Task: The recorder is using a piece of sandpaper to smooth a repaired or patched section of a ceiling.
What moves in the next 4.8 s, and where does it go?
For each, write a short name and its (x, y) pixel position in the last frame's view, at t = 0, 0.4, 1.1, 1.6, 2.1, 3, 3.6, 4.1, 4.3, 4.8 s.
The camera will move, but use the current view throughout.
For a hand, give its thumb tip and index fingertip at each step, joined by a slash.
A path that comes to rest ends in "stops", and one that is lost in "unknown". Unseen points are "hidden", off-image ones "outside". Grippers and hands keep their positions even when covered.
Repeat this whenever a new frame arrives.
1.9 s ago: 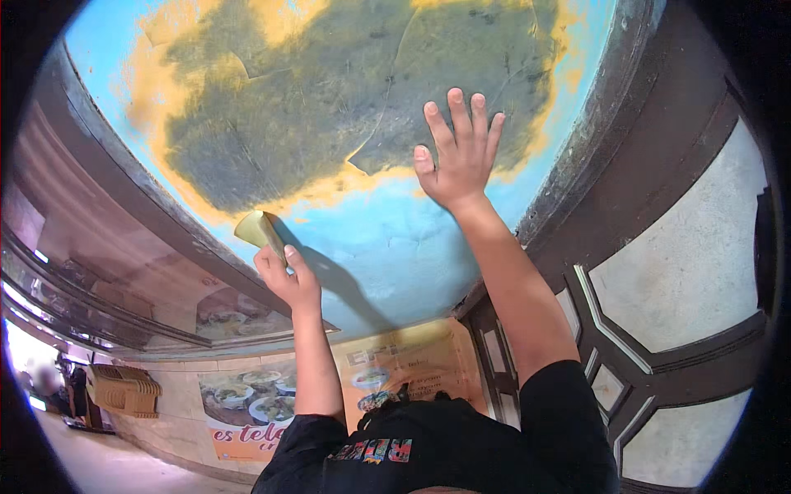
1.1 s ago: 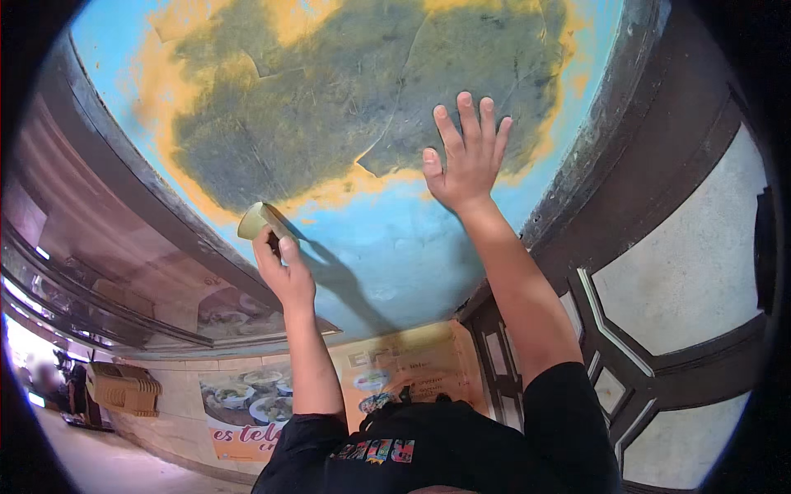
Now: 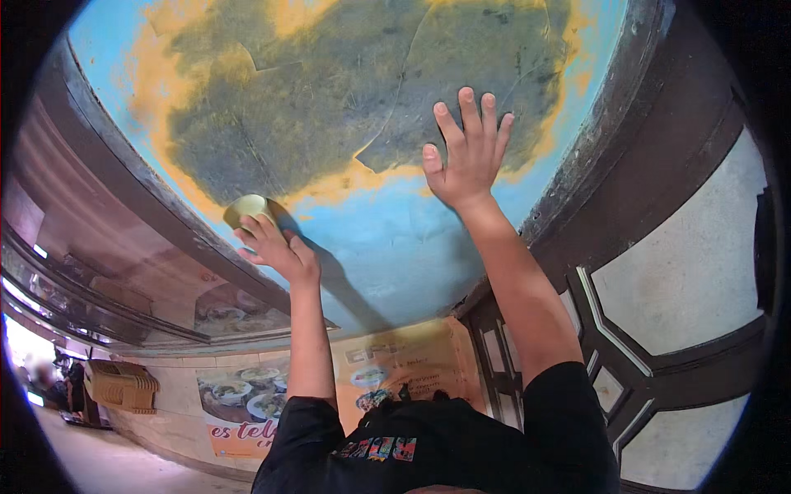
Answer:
yellow-green sandpaper sheet: (252, 215) (294, 212) (300, 212) (332, 202) (333, 202) (364, 200) (366, 192) (353, 198) (324, 199) (345, 206)
left hand: (291, 234)/(258, 214) (319, 233)/(297, 208) (331, 232)/(303, 209) (352, 231)/(334, 201) (356, 234)/(336, 203) (377, 230)/(365, 200) (374, 227)/(366, 191) (375, 230)/(360, 198) (361, 226)/(334, 201) (360, 231)/(343, 205)
right hand: (429, 142)/(434, 103) (436, 146)/(439, 109) (441, 148)/(446, 115) (447, 150)/(454, 115) (462, 149)/(471, 114) (489, 151)/(498, 118) (488, 153)/(496, 122) (483, 153)/(490, 124) (483, 153)/(490, 124) (476, 152)/(485, 124)

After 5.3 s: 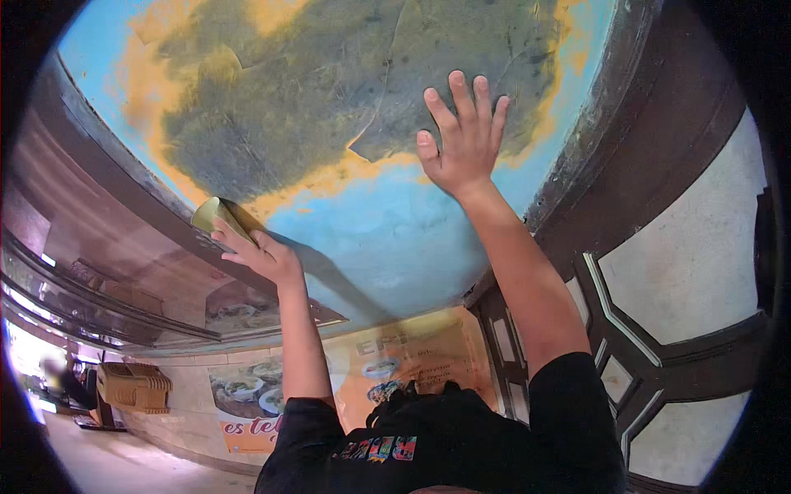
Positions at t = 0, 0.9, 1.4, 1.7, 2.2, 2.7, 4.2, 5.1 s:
yellow-green sandpaper sheet: (218, 220) (268, 188) (288, 149) (373, 185) (369, 166) (387, 164) (407, 162) (475, 167)
left hand: (262, 230)/(224, 221) (304, 219)/(276, 190) (296, 192)/(294, 148) (345, 197)/(368, 174) (350, 184)/(372, 162) (364, 174)/(398, 159) (332, 189)/(299, 158) (336, 192)/(301, 166)
right hand: (423, 130)/(427, 92) (428, 129)/(430, 93) (437, 133)/(438, 96) (436, 136)/(439, 101) (447, 139)/(450, 107) (449, 142)/(452, 109) (429, 168)/(401, 164) (477, 194)/(466, 167)

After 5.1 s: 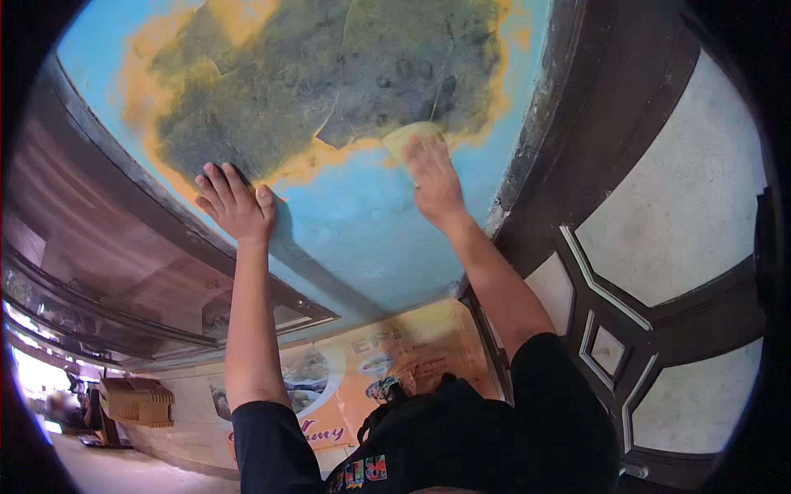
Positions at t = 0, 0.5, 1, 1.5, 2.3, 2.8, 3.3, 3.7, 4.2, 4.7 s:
yellow-green sandpaper sheet: (417, 147) (449, 134) (451, 136) (432, 140) (407, 139) (377, 146) (360, 145) (324, 157) (329, 157) (338, 158)
right hand: (424, 177)/(403, 147) (427, 160)/(434, 128) (424, 160)/(432, 131) (410, 167)/(420, 137) (388, 165)/(389, 134) (355, 180)/(345, 152) (345, 178)/(335, 153) (332, 184)/(318, 160) (340, 184)/(320, 161) (346, 189)/(328, 162)

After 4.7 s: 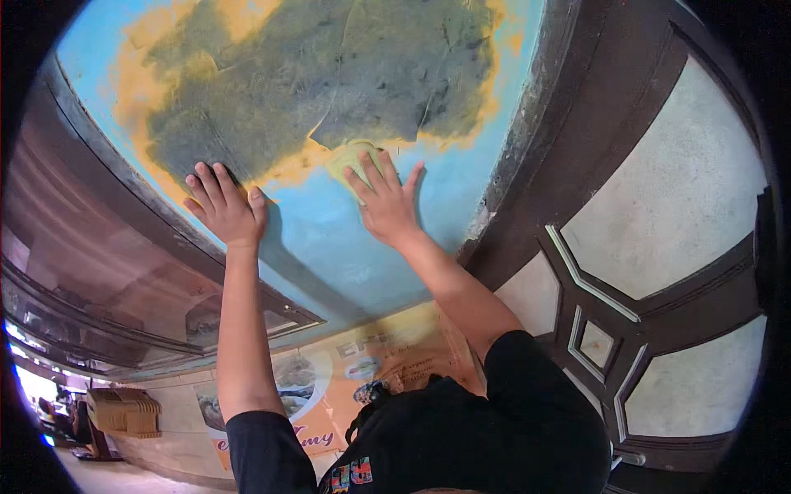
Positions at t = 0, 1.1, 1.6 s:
yellow-green sandpaper sheet: (358, 165) (405, 152) (428, 157)
left hand: (252, 186)/(215, 161) (228, 186)/(191, 162) (243, 187)/(206, 161)
right hand: (364, 200)/(347, 170) (412, 174)/(421, 144) (412, 186)/(419, 156)

